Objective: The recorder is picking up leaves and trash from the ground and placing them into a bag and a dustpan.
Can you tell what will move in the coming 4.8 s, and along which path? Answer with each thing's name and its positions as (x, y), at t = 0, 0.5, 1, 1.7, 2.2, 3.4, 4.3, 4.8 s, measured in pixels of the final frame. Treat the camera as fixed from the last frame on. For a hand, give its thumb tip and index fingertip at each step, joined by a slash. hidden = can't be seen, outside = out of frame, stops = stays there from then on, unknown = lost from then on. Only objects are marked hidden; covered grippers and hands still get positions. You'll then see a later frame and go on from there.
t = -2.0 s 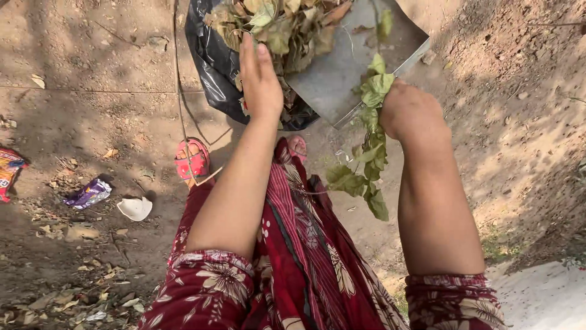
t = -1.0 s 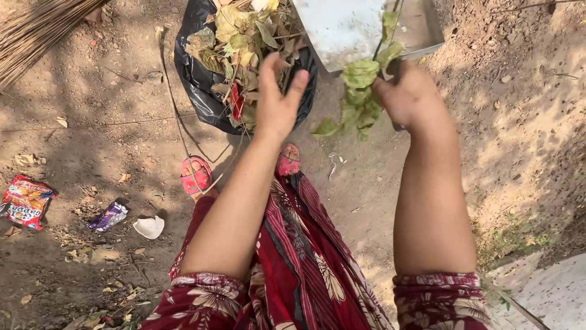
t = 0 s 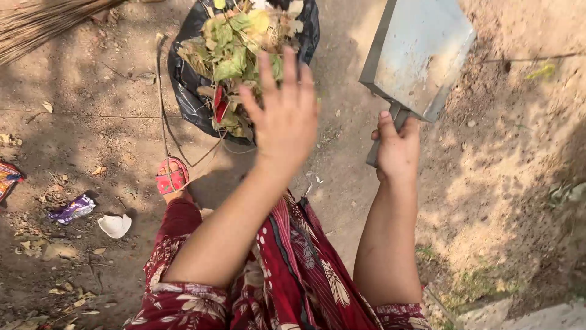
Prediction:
metal dustpan: (419, 57) (101, 100) outside outside outside outside outside outside
left hand: (309, 106)/(295, 72) (301, 328)/(275, 290) outside outside outside outside outside outside
right hand: (382, 113)/(386, 114) (185, 191)/(198, 177) outside outside outside outside outside outside

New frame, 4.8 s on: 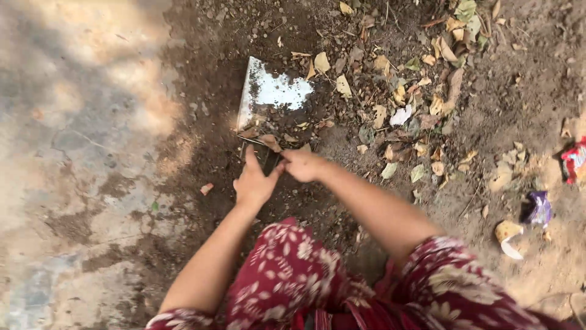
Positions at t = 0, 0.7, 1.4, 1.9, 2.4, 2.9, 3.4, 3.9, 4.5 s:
metal dustpan: (279, 105) (257, 131) (286, 125) (283, 139) (283, 114) (287, 122) (296, 97) (299, 87) (312, 134)
pile of brown leaves and dirt: (343, 92) (343, 92) (297, 123) (293, 140) (297, 119) (300, 135) (303, 109) (306, 100) (313, 133)
left hand: (280, 168)/(248, 149) (237, 184)/(225, 178) (294, 169)/(282, 177) (298, 180)/(287, 189) (288, 160)/(273, 168) (295, 172)/(283, 176) (288, 140)/(273, 144) (284, 129)/(268, 131) (326, 194)/(319, 179)
right hand: (280, 161)/(278, 157) (392, 28)/(391, 16) (303, 73)/(295, 68) outside unknown

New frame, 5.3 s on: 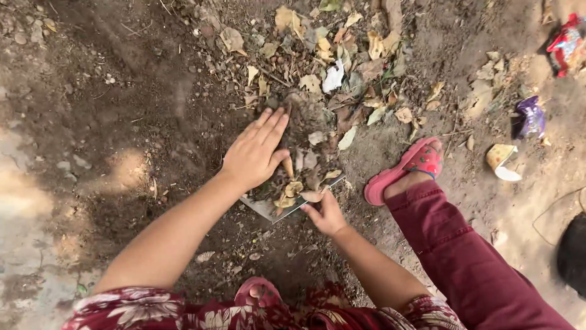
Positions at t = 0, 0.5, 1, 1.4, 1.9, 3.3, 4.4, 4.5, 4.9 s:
metal dustpan: (282, 165) (304, 146) (318, 88) (303, 128) (273, 72) hidden outside outside outside
pile of brown leaves and dirt: (298, 151) (308, 144) (314, 83) (299, 124) (264, 73) hidden outside outside outside
left hand: (281, 142)/(279, 111) (263, 26)/(257, 13) (311, 76)/(300, 69) (193, 61)/(178, 51) (223, 40)/(206, 20) unknown
right hand: (302, 207)/(311, 195) (320, 192)/(325, 180) (324, 128)/(334, 117) (333, 155)/(342, 142) (301, 97)/(310, 84) unknown

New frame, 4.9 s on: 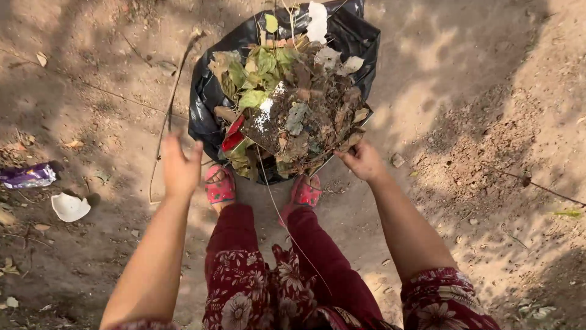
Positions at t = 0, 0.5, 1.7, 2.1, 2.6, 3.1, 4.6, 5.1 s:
metal dustpan: (307, 119) (299, 116) (396, 133) (384, 84) (524, 94) (568, 119) hidden outside
black trash bag: (279, 92) (264, 101) (216, 113) (262, 134) (303, 137) (297, 124) (309, 66) (309, 66)
pile of brown leaves and dirt: (316, 110) (297, 113) (259, 86) hidden hidden hidden hidden hidden
left hand: (202, 151)/(187, 137) (195, 95)/(197, 89) (282, 173)/(276, 160) (341, 250)/(347, 248) (298, 133)/(279, 102) unknown
right hand: (337, 155)/(346, 156) (312, 142)/(336, 141) (382, 159)/(388, 167) (350, 113)/(364, 118) (429, 150)/(455, 144) (454, 175)/(492, 167) outside outside

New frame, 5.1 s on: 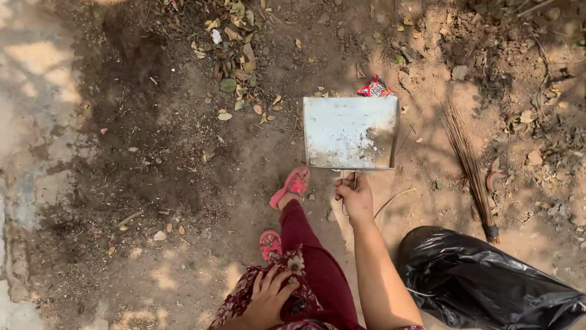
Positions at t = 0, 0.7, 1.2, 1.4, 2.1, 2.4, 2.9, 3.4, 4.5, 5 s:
metal dustpan: (351, 133) (181, 25) outside outside outside outside outside outside outside (170, 39)
left hand: (294, 317)/(299, 286) (154, 58)/(149, 63) (96, 22)/(94, 25) outside outside outside outside outside (128, 13)/(138, 21) outside
right hand: (341, 185)/(349, 177) (187, 49)/(194, 54) (121, 10)/(125, 14) outside outside outside outside outside outside/(145, 9) (158, 52)/(176, 56)

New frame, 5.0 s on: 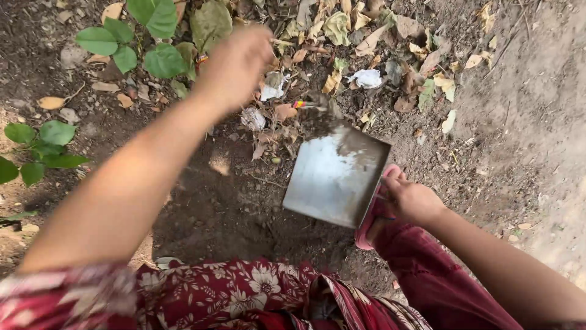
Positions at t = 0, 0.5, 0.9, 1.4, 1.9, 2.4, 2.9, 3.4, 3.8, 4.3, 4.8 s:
metal dustpan: (334, 174) (285, 135) (266, 131) (245, 115) (231, 126) (219, 120) (208, 138) (169, 148) (159, 141) (128, 161) (237, 124)
pile of green leaves, dirt and wrappers: (252, 78) (260, 95) (255, 116) (247, 116) (243, 145) (236, 137) (242, 151) (217, 148) (202, 132) (181, 154) (280, 121)
left hand: (270, 57)/(274, 46) (288, 112)/(279, 94) (197, 51)/(196, 44) (207, 72)/(207, 61) (126, 67)/(103, 46) (166, 87)/(168, 68) (83, 124)/(65, 112) (133, 143)/(103, 110) (7, 132)/(6, 134) (107, 162)/(53, 133) (98, 140)/(84, 110)
right hand: (379, 203)/(380, 176) (318, 172)/(326, 157) (328, 145)/(325, 130) (309, 137)/(306, 116) (302, 145)/(291, 120) (269, 121)/(261, 109) (282, 130)/(274, 123) (232, 136)/(220, 122) (221, 112)/(220, 127) (168, 144)/(171, 145) (286, 119)/(285, 117)

